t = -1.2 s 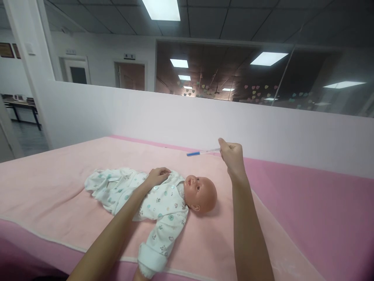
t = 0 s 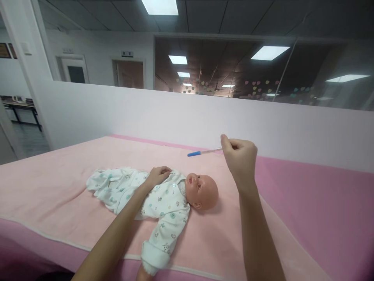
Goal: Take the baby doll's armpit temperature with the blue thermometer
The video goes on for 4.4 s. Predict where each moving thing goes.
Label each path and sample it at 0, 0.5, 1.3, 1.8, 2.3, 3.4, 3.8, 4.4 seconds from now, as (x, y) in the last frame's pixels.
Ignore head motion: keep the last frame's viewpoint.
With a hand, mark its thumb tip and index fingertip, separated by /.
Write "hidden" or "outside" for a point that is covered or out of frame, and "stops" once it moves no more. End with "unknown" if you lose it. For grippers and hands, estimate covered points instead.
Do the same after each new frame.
blue-tipped thermometer: (205, 152) (197, 230) (190, 221) stops
left hand: (170, 173)/(172, 172) (170, 173)/(172, 173) (169, 174)/(172, 173) (171, 178)/(173, 182) (170, 187)/(173, 189) (173, 187)/(175, 185) stops
right hand: (225, 139)/(239, 157) (199, 231)/(204, 253) (191, 237)/(188, 240) (183, 203)/(184, 215) (172, 187)/(166, 180) (176, 186)/(171, 177) stops

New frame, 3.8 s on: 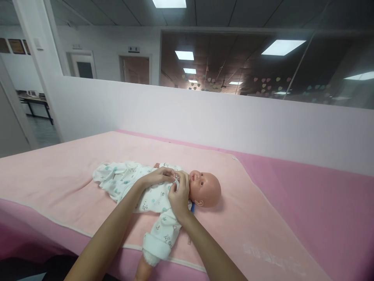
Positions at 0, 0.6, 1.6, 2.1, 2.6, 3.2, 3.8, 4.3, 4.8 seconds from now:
left hand: (176, 180)/(178, 180) (176, 182)/(178, 180) (160, 188)/(162, 185) (160, 184)/(161, 183) (160, 180)/(164, 180) (160, 186)/(162, 183) (145, 178)/(148, 178) (143, 187)/(145, 185) (146, 188)/(147, 183)
right hand: (177, 184)/(173, 173) (178, 181)/(172, 173) (165, 186)/(163, 186) (163, 185)/(163, 185) (164, 184)/(165, 184) (163, 186)/(162, 188) (166, 182)/(165, 184) stops

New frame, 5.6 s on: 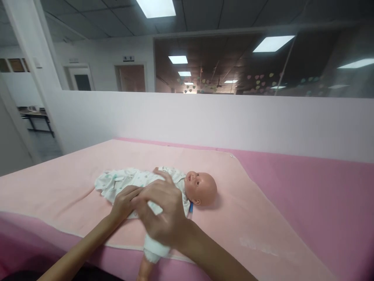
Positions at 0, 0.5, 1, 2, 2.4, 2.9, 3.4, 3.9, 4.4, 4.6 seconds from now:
white patterned baby onesie: (149, 187) (149, 187) (149, 187) (151, 196) stops
right hand: (139, 201)/(140, 209) (180, 240)/(182, 227) (224, 143)/(222, 179) (157, 185)/(155, 185) (159, 185)/(158, 182) (160, 183)/(160, 185) stops

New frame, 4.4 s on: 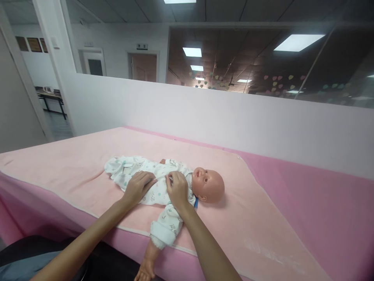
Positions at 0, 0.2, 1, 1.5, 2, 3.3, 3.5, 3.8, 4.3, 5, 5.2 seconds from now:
blue-tipped thermometer: (196, 209) (196, 209) (196, 209) (201, 215) (205, 219) hidden hidden hidden hidden hidden hidden
left hand: (155, 180)/(154, 180) (153, 181)/(155, 180) (151, 180)/(156, 177) (149, 176)/(151, 173) (187, 177)/(188, 173) (175, 165)/(174, 164) stops
right hand: (168, 175)/(168, 178) (168, 175)/(168, 178) (168, 175)/(168, 178) (179, 192)/(178, 185) (220, 233)/(214, 241) (185, 170)/(181, 168) (183, 171)/(179, 169) (192, 178)/(188, 179) (192, 185)/(188, 188) (217, 169)/(213, 173) (217, 169)/(213, 169)

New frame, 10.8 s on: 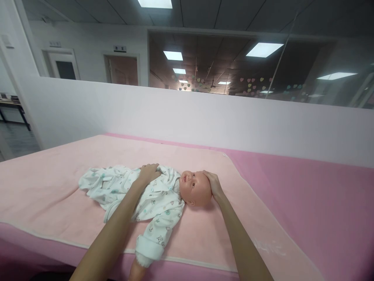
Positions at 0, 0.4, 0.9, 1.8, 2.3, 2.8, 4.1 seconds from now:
left hand: (160, 172)/(159, 170) (160, 172)/(160, 170) (160, 171)/(165, 164) (169, 184)/(173, 181) (164, 166)/(166, 162) (163, 166)/(164, 160) (152, 156)/(155, 154)
right hand: (203, 171)/(198, 172) (203, 171)/(200, 175) (203, 170)/(203, 177) (169, 175)/(171, 178) (169, 177)/(168, 179) (170, 174)/(168, 176) (176, 162)/(175, 163)

